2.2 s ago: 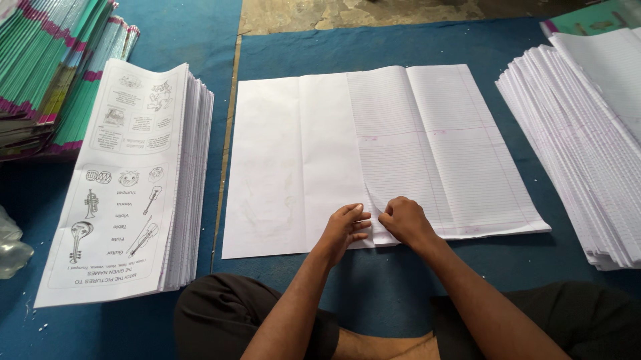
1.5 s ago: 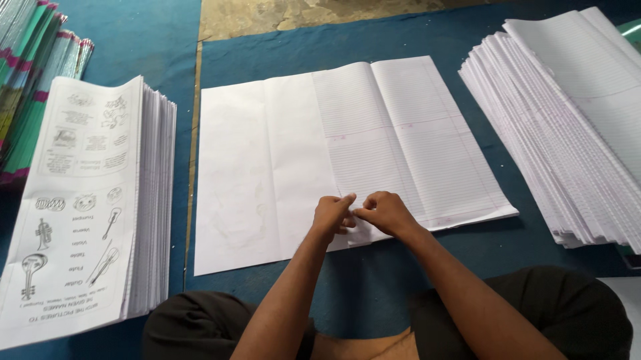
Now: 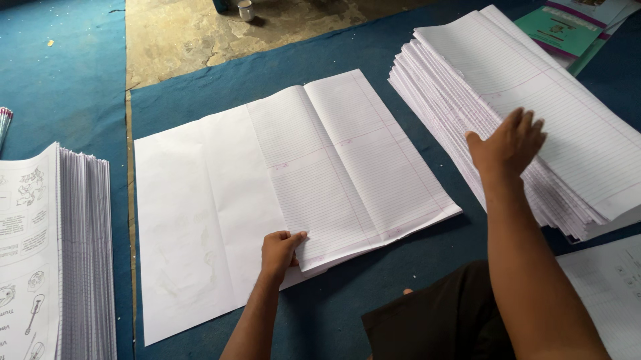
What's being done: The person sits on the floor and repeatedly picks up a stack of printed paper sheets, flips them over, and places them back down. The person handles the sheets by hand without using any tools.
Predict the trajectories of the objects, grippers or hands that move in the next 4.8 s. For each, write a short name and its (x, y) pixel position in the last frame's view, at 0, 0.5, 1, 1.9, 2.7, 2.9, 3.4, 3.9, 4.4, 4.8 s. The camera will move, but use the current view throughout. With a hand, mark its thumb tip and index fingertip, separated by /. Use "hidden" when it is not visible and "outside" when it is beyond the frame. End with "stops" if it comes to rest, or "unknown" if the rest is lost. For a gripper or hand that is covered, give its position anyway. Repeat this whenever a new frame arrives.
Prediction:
folded bundle of ruled paper: (538, 102) (530, 101) (530, 104) (436, 111) (385, 140) (384, 143) (383, 141) (382, 141) stops
right hand: (471, 132)/(524, 106) (495, 138)/(508, 129) (495, 137)/(518, 118) (438, 87)/(450, 78) (412, 142)/(421, 126) (414, 146)/(422, 123) (416, 147)/(421, 125) (416, 148)/(421, 125) stops

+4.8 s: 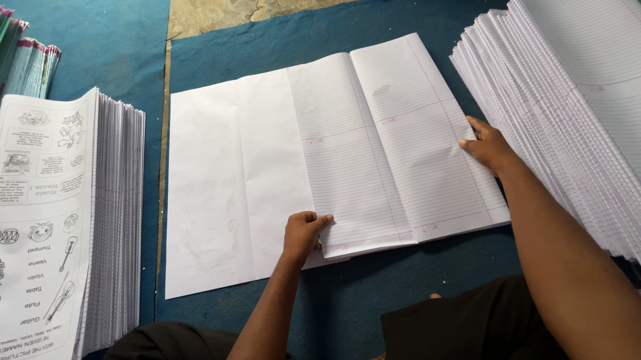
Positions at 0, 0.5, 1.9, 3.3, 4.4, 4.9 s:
large creased ruled paper sheets: (371, 145) (371, 145) (370, 145) (426, 139) (415, 137) (409, 138)
left hand: (330, 217)/(327, 225) (330, 217)/(327, 224) (336, 208)/(334, 217) (407, 222)/(410, 225) (404, 217)/(404, 219) (400, 220)/(399, 219)
right hand: (460, 143)/(470, 119) (459, 144)/(470, 119) (458, 146)/(469, 125) (470, 160)/(482, 154) (455, 169)/(464, 167) (448, 191)/(464, 186)

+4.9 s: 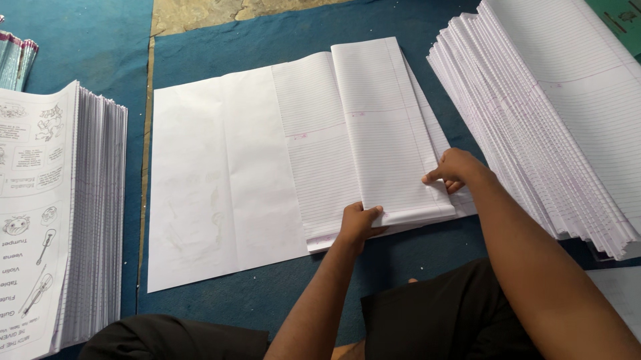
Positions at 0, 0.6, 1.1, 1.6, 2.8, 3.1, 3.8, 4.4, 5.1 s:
large creased ruled paper sheets: (389, 130) (391, 127) (389, 128) (351, 123) (285, 154) stops
left hand: (380, 207)/(380, 207) (382, 203)/(379, 203) (374, 205)/(370, 206) (323, 199)/(322, 205) (164, 231)/(144, 227) (166, 233)/(148, 228) (165, 223)/(162, 231) (158, 220)/(151, 220) (174, 224)/(162, 234)
right hand: (425, 180)/(440, 176) (419, 158)/(436, 160) (412, 156)/(421, 153) (376, 156)/(377, 146) (312, 191)/(319, 184) stops

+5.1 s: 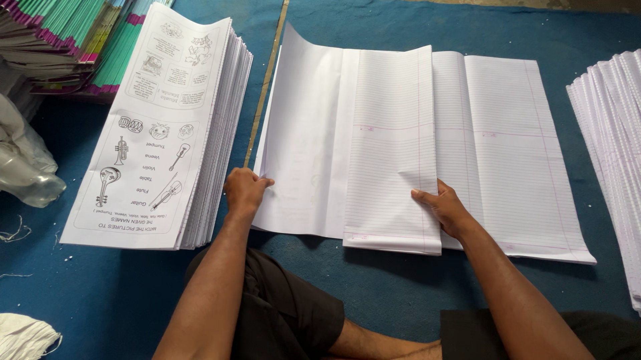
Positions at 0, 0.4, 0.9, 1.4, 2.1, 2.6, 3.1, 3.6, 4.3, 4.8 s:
large creased ruled paper sheets: (393, 147) (392, 146) (392, 146) (388, 142) (383, 140) (384, 139) (382, 140) (399, 139) hidden hidden
white sheet printed with instrument pictures: (322, 140) (324, 141) (323, 139) (323, 139) (321, 139) (322, 138) (324, 130) (361, 132) (379, 140) (378, 139)
left hand: (273, 183)/(261, 189) (271, 180)/(255, 167) (266, 178)/(257, 181) (272, 179)/(263, 185) (274, 179)/(265, 168) (271, 172)/(265, 182) (296, 153)/(301, 170) (372, 160)/(373, 175) (387, 184)/(389, 189) (332, 181)/(329, 179)
right hand: (412, 191)/(419, 185) (411, 191)/(418, 185) (411, 191)/(418, 184) (409, 187)/(413, 179) (403, 183)/(406, 178) (403, 183)/(406, 178) (402, 184)/(404, 178) (400, 183)/(402, 175) (406, 170)/(399, 173) (398, 183)/(399, 176)

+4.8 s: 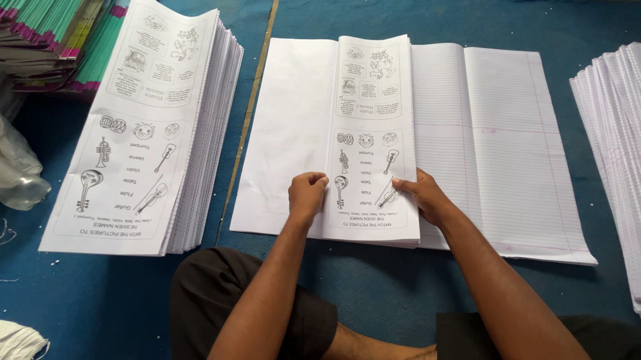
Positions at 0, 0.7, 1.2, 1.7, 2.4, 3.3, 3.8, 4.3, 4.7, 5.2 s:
white sheet printed with instrument pictures: (373, 136) (370, 137) (345, 132) (339, 132) (345, 136) (357, 75) (373, 71) stops
left hand: (325, 179)/(323, 177) (340, 175)/(342, 176) (313, 168)/(315, 166) (315, 174)/(318, 174) (323, 184)/(326, 184) (302, 79)/(313, 79) (312, 87)/(325, 83) (318, 123)/(324, 126) (317, 123)/(323, 125) (320, 141)/(326, 146)
right hand: (393, 181)/(395, 173) (399, 167)/(394, 179) (384, 175)/(380, 183) (373, 176)/(374, 183) (378, 192)/(378, 174) (388, 172)/(395, 153) (412, 85)/(421, 61) (404, 117)/(406, 102) (403, 115)/(403, 100) (393, 137)/(393, 125)

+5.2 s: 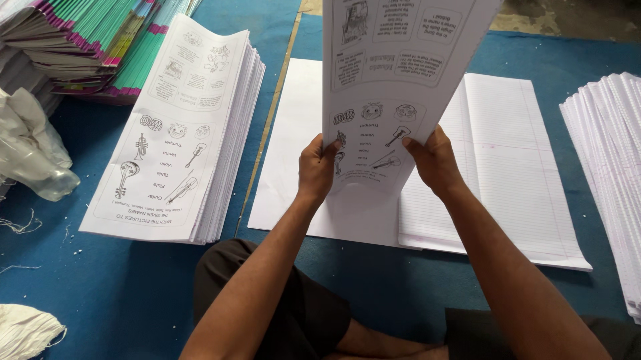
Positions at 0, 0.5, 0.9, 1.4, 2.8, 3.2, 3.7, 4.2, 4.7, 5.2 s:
white sheet printed with instrument pictures: (387, 85) (381, 82) (332, 71) (217, 87) (186, 127) (187, 123) (190, 123) (187, 123) (176, 130) (176, 130)
left hand: (339, 141)/(343, 146) (334, 133)/(337, 136) (294, 105)/(297, 106) (191, 117)/(192, 115) (159, 150)/(150, 153) (158, 149)/(152, 153) (160, 151)/(159, 152) (180, 137)/(142, 115) (315, 148)/(304, 136) (385, 193)/(383, 202)
right hand: (403, 140)/(403, 130) (401, 146)/(398, 140) (361, 129)/(361, 117) (259, 132)/(261, 122) (213, 167)/(250, 146) (211, 166)/(249, 145) (213, 166)/(251, 144) (237, 149)/(254, 150) (333, 169)/(338, 168) (406, 207)/(416, 208)

